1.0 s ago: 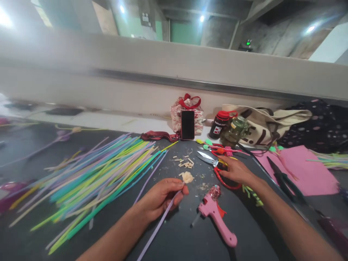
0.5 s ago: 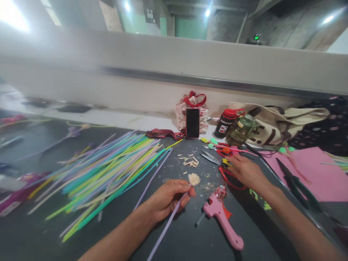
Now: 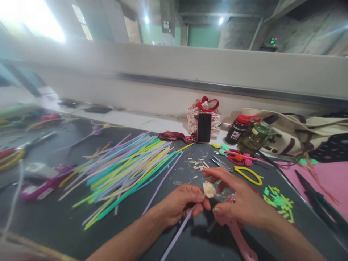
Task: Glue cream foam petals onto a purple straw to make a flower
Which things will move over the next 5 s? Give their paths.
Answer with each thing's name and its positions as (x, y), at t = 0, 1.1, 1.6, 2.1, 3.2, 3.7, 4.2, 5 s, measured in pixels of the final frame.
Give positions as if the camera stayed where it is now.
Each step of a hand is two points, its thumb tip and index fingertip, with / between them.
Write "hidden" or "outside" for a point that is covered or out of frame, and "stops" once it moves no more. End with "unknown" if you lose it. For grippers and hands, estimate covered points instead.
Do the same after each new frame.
purple stem with cream flower: (191, 212) (192, 216) (186, 201) (184, 193) (190, 190) (187, 189) (174, 187) (187, 206)
left hand: (205, 197)/(208, 210) (207, 204)/(211, 217) (198, 188)/(200, 195) (202, 181)/(198, 182) (204, 172)/(202, 178) (194, 170)/(192, 173) (171, 158)/(171, 158) (194, 185)/(190, 185)
right hand: (220, 207)/(205, 174) (209, 202)/(199, 198) (227, 181)/(221, 179) (231, 182)/(232, 198) (231, 177)/(227, 178) (184, 201)/(185, 216) (195, 216)/(193, 223) (214, 211)/(215, 225)

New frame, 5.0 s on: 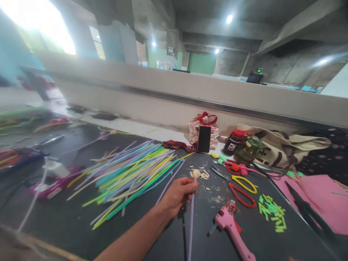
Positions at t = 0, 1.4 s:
purple stem with cream flower: (192, 204) (216, 216)
left hand: (199, 185)/(195, 186) (213, 216)/(217, 222)
right hand: (216, 210)/(217, 223) (220, 221)/(215, 210)

